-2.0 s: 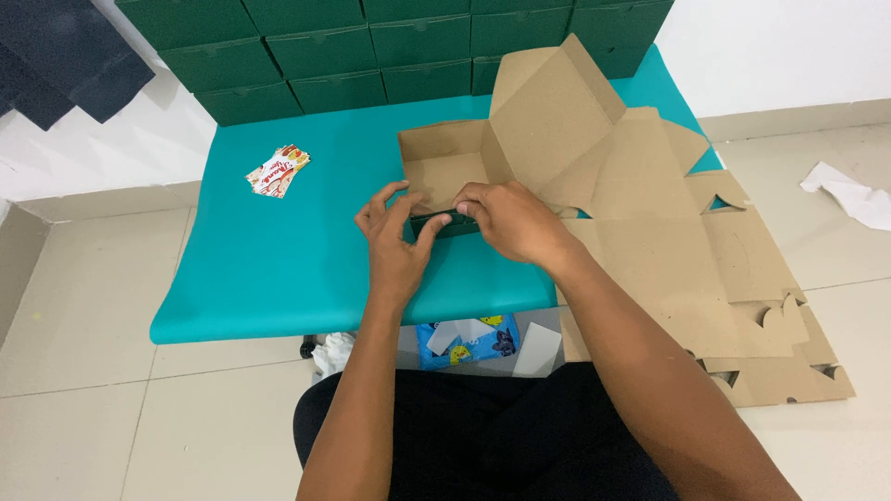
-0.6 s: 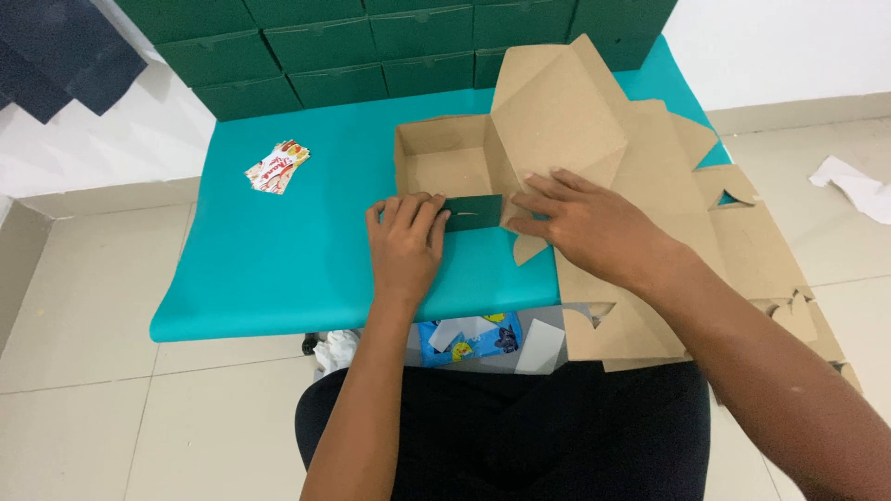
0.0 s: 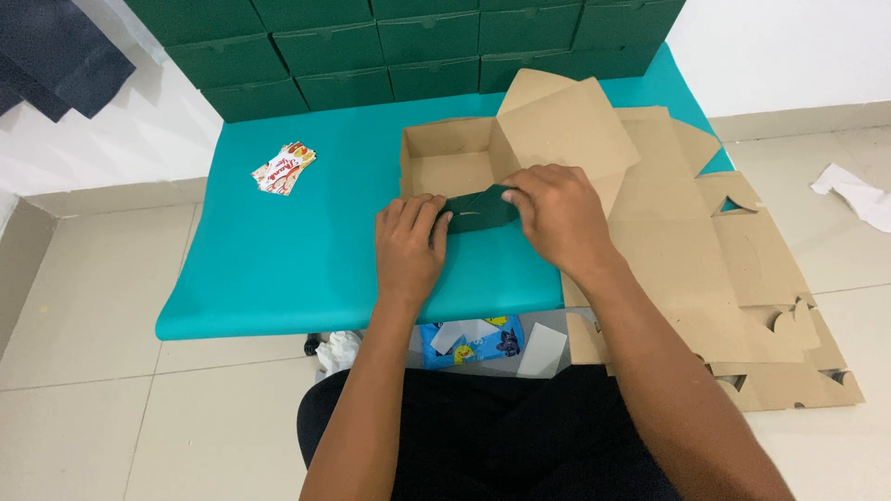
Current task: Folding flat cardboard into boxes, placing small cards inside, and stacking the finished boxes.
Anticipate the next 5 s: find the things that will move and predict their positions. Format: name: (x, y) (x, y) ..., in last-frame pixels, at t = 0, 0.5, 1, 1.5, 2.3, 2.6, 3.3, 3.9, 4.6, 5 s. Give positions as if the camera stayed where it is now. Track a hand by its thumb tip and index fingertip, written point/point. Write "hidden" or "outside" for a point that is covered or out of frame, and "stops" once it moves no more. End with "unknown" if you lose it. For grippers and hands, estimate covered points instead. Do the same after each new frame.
stack of thank-you cards: (284, 168) (284, 168) (284, 168) (284, 168) (284, 168) (284, 168) (288, 165) (301, 150) (296, 161) (277, 154)
left hand: (448, 215)/(447, 199) (450, 213)/(451, 203) (452, 211)/(454, 210) (459, 212)/(450, 209) (457, 215)/(449, 193) (440, 206)/(438, 192) (286, 182)/(260, 159) (307, 170)/(276, 150) (293, 180)/(266, 145) (272, 167)/(257, 149)
right hand: (511, 191)/(507, 191) (491, 201)/(490, 207) (483, 209)/(477, 197) (484, 205)/(485, 193) (528, 125)/(572, 99) (513, 130)/(510, 132) (519, 135)/(507, 145) stops

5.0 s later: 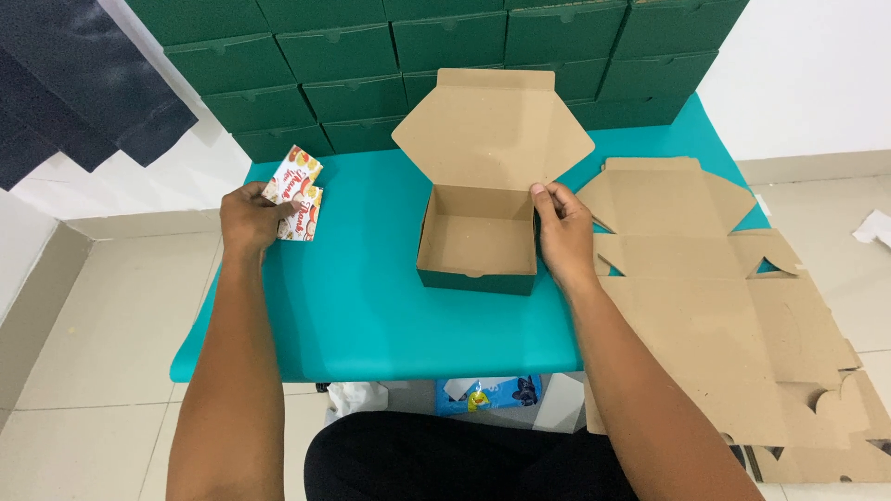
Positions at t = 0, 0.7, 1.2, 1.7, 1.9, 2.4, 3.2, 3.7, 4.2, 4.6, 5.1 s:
green cardboard box with brown interior: (479, 231) (481, 233) (466, 239) (466, 239) (466, 239) (466, 239) (464, 211) (460, 225) (453, 217) (458, 211) (463, 210)
stack of thank-you cards: (297, 196) (336, 186) (370, 193) (361, 195) (332, 195) (334, 211) (319, 220) stops
single thank-you card: (292, 175) (291, 169) (329, 166) (345, 110) (426, 212) (444, 231) stops
left hand: (291, 209)/(278, 190) (332, 184)/(325, 179) (371, 190)/(347, 182) (364, 197)/(334, 180) (332, 197)/(300, 173) (325, 202)/(291, 172) (395, 187)/(391, 179) (383, 192)/(396, 171) (398, 205)/(419, 209) (392, 202)/(406, 199) (405, 198)/(409, 176)
right hand: (538, 187)/(525, 198) (548, 182)/(576, 163) (449, 171)/(455, 147) (412, 114)/(401, 97) (468, 185)/(452, 180) (471, 214)/(458, 200) (542, 168)/(546, 163) (520, 198)/(524, 163) (511, 202)/(510, 164) (515, 201)/(515, 166) (519, 195)/(519, 163)

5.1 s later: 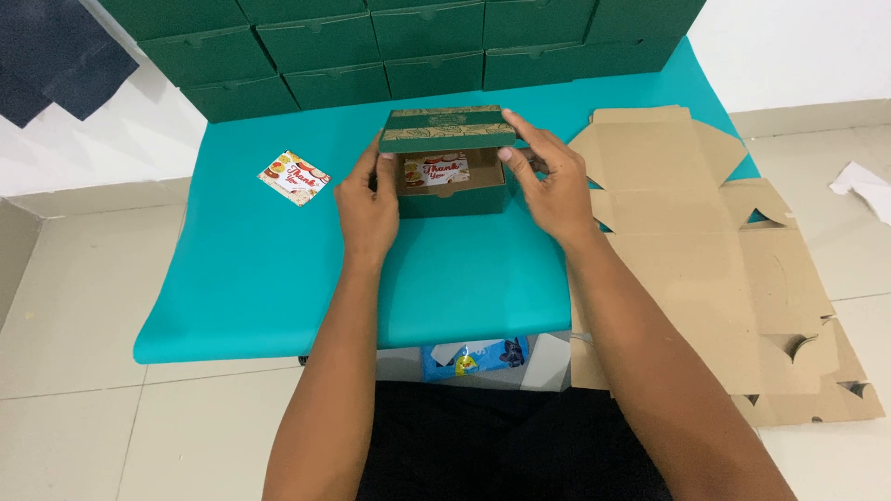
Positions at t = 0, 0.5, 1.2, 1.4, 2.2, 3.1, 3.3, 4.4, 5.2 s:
left hand: (383, 154)/(386, 130) (391, 164)/(403, 154) (395, 161)/(392, 152) (389, 158)/(392, 145) (401, 159)/(380, 134) (396, 149)/(380, 127) (397, 148)/(378, 120) (416, 166)/(387, 142) (426, 163)/(398, 130)
right hand: (505, 147)/(504, 111) (506, 156)/(504, 120) (513, 161)/(507, 123) (513, 161)/(506, 123) (516, 163)/(500, 126) (489, 162)/(499, 120) (481, 167)/(494, 117) (482, 176)/(496, 121) (487, 158)/(497, 124)

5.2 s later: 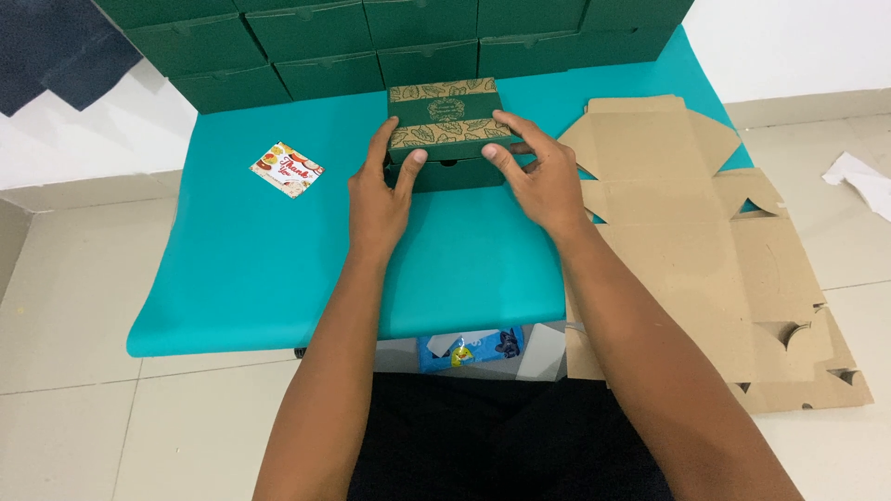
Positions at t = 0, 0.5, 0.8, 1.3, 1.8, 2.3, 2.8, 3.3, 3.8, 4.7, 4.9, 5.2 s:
green cardboard box with brown interior: (447, 134) (451, 132) (449, 132) (447, 130) (448, 130) (448, 130) (447, 117) (495, 82) outside outside stops
left hand: (423, 151)/(395, 118) (421, 152)/(405, 120) (410, 152)/(402, 120) (405, 152)/(403, 123) (423, 162)/(410, 126) (419, 160)/(408, 129) (419, 150)/(402, 114) (421, 151)/(384, 100) (426, 190)/(399, 136) (433, 188)/(409, 149) (437, 184)/(412, 142) (433, 176)/(418, 150)
right hand: (484, 145)/(494, 111) (494, 138)/(501, 112) (498, 139)/(495, 115) (496, 137)/(491, 114) (486, 157)/(486, 128) (486, 155)/(485, 129) (498, 140)/(500, 98) (565, 90)/(566, 66) outside outside (619, 74)/(639, 31) (537, 208)/(559, 172)

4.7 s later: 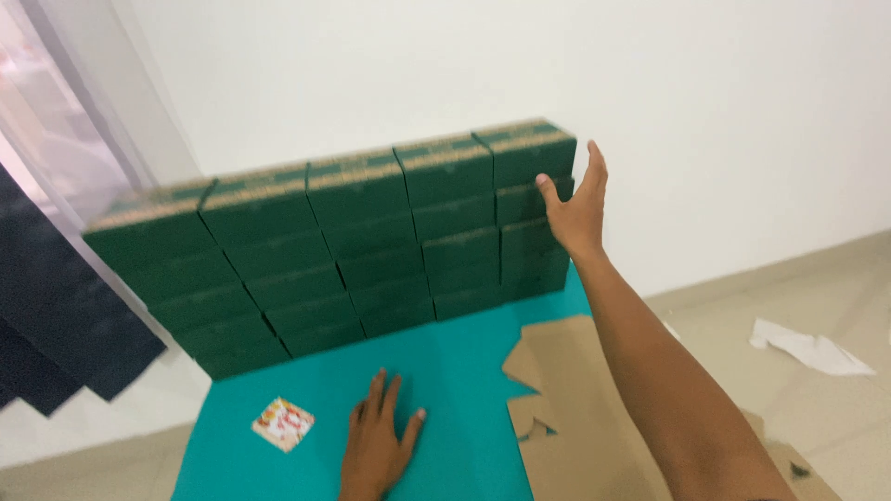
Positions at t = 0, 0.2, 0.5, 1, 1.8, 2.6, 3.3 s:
flat die-cut cardboard sheet: (585, 424) (585, 424) (585, 424) (598, 455) outside (406, 465) (420, 409)
left hand: (422, 412)/(398, 379) (424, 408)/(399, 373) (419, 402)/(404, 381) (417, 404)/(408, 390) (432, 410)/(382, 371) (345, 430)/(321, 442) (377, 435)/(360, 418)
right hand: (540, 182)/(590, 147) (540, 308)/(546, 277) (511, 419)/(524, 381) (564, 402)/(556, 369) (505, 417)/(473, 389) (451, 476)/(426, 395) (471, 410)/(467, 405)

